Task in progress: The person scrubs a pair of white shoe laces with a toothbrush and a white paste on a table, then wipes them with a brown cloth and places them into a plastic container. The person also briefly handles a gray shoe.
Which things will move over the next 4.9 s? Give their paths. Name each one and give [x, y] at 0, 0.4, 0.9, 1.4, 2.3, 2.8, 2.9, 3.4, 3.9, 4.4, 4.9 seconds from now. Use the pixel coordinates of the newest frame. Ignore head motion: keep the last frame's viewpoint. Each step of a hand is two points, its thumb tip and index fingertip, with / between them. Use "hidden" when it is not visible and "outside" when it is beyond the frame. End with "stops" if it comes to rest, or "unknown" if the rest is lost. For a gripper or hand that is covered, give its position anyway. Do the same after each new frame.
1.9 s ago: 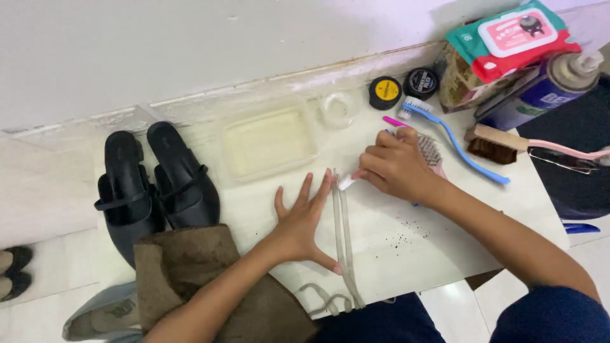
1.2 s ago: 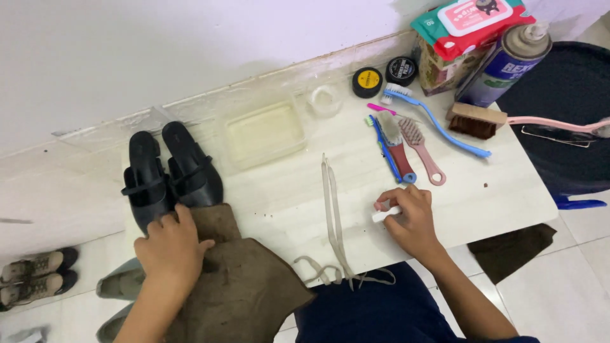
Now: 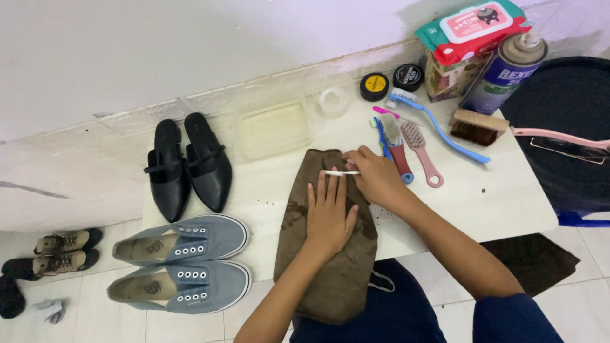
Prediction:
white toothbrush: [345, 172] [329, 159] [326, 169] [324, 168] [322, 147] [321, 168] [330, 196] [369, 237] [365, 227] [364, 130] [335, 87]
brown cloth: [326, 238] [324, 240] [323, 240] [321, 243] [320, 288] [330, 309] [344, 301] stops
pair of white shoelaces: [383, 282] [383, 282] [379, 283] [376, 284] [335, 196] [331, 212] [331, 213] [331, 206] [331, 209] [329, 209] [329, 202]
left hand: [356, 205]/[344, 175] [341, 204]/[338, 184] [349, 204]/[341, 179] [351, 212]/[337, 182] [348, 282]/[345, 263] [362, 305]/[356, 311] [355, 293]/[353, 285] [351, 293]/[341, 267] [338, 280]/[337, 286] [327, 280]/[328, 283] [334, 265]/[330, 258]
right hand: [352, 170]/[345, 162] [339, 158]/[320, 157] [344, 166]/[329, 155] [336, 158]/[329, 160] [340, 131]/[328, 139] [326, 168]/[321, 165] [328, 196]/[326, 194] [364, 238]/[355, 237] [357, 231]/[356, 231] [382, 132]/[373, 129] [349, 76]/[348, 87]

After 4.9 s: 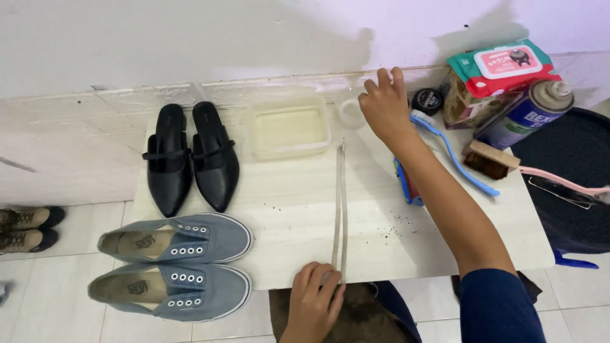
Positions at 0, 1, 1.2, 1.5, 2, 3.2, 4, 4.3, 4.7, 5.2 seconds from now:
white toothbrush: [361, 101] [360, 106] [374, 96] [384, 166] [358, 224] [348, 239] [353, 203] [353, 201] [347, 250] [354, 199]
left hand: [343, 284]/[340, 276] [340, 271]/[338, 264] [339, 250]/[333, 230] [361, 277]/[347, 202] [352, 283]/[343, 196] [351, 281]/[343, 198] [351, 285]/[345, 199] stops
right hand: [377, 93]/[374, 103] [382, 96]/[375, 102] [399, 93]/[395, 91] [386, 164]/[393, 154] [362, 213]/[371, 212] [351, 215]/[363, 218] [358, 197]/[364, 203] [357, 196]/[365, 201] [352, 220]/[359, 224] [356, 195]/[368, 198]

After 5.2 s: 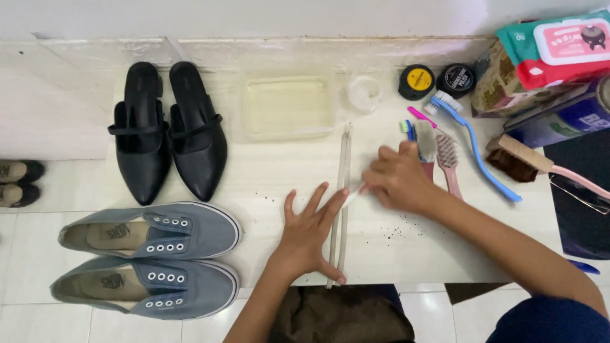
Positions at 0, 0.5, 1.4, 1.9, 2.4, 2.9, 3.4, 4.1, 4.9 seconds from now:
white toothbrush: [356, 193] [356, 177] [353, 190] [343, 211] [387, 119] [371, 77] [351, 191] [335, 251] [343, 209]
left hand: [342, 287]/[344, 193] [346, 277]/[344, 184] [345, 276]/[347, 184] [345, 274]/[346, 183] [349, 274]/[340, 188] [333, 274]/[330, 198] [333, 283]/[336, 188] [331, 284]/[337, 192] [335, 289]/[339, 190]
right hand: [358, 189]/[372, 194] [363, 169]/[369, 165] [360, 190]/[366, 194] [351, 203]/[359, 209] [390, 109]/[407, 118] [396, 70]/[390, 68] [349, 196]/[360, 190] [340, 227]/[341, 229] [349, 207]/[355, 209]

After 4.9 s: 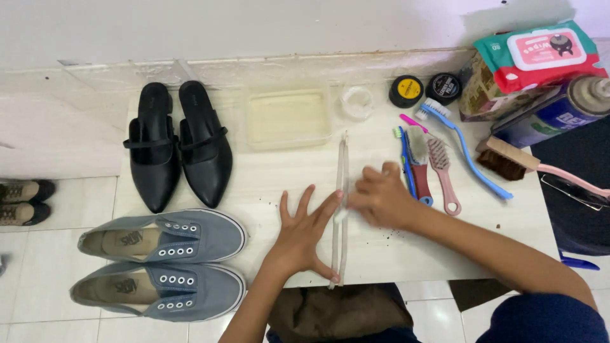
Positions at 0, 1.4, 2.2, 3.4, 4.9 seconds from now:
white toothbrush: [344, 211] [348, 182] [339, 224] [354, 174] [351, 184]
left hand: [338, 287]/[339, 192] [343, 274]/[334, 183] [342, 270]/[332, 183] [355, 262]/[340, 178] [350, 270]/[313, 216]
right hand: [349, 208]/[355, 211] [349, 187]/[357, 188] [343, 213]/[352, 214] [356, 167]/[366, 169] [362, 185]/[356, 190]

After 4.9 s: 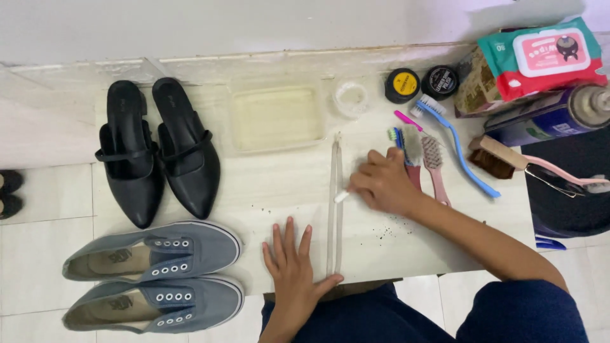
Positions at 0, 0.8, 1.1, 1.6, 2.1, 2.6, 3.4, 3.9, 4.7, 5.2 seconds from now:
white toothbrush: [346, 193] [343, 190] [341, 207] [348, 156] [340, 245] [348, 201] [354, 169] [346, 164] [340, 144] [349, 101]
left hand: [346, 277]/[309, 229] [347, 278]/[311, 230] [347, 279]/[311, 231] [346, 279]/[311, 232] [347, 279]/[313, 231] [347, 280]/[314, 231] [340, 271]/[334, 271] [333, 273]/[333, 275] [327, 271]/[332, 266] [334, 276]/[332, 283]
right hand: [357, 193]/[351, 200] [347, 181]/[358, 189] [347, 190]/[360, 196] [354, 147]/[365, 152] [343, 224]/[351, 228] [362, 196]/[357, 207] [377, 169]/[353, 161] [367, 153]/[357, 154] [351, 148]/[349, 141] [386, 96]/[372, 107]

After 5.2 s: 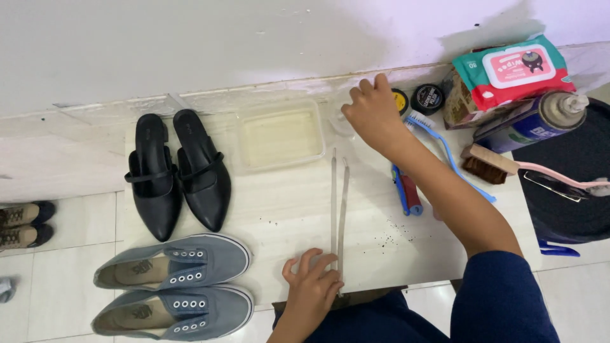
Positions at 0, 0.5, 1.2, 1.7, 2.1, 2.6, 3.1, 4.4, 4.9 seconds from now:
white toothbrush: [343, 114] [360, 102] [338, 172] [357, 150] [340, 161] [340, 165] [345, 160] [358, 180] [366, 190]
left hand: [338, 278]/[336, 285] [333, 272]/[329, 267] [326, 273]/[327, 272] [328, 277]/[329, 274] [324, 279]/[331, 263] [324, 276]/[331, 278] [325, 275]/[330, 269] [327, 274]/[337, 279] [331, 267]/[340, 256]
right hand: [376, 109]/[364, 118] [366, 105]/[371, 100] [359, 159]/[343, 162] [355, 163]/[347, 163] [341, 170]/[340, 163] [351, 158]/[350, 162] [352, 163]/[353, 148] [365, 178]/[373, 177] [370, 191]/[374, 189]

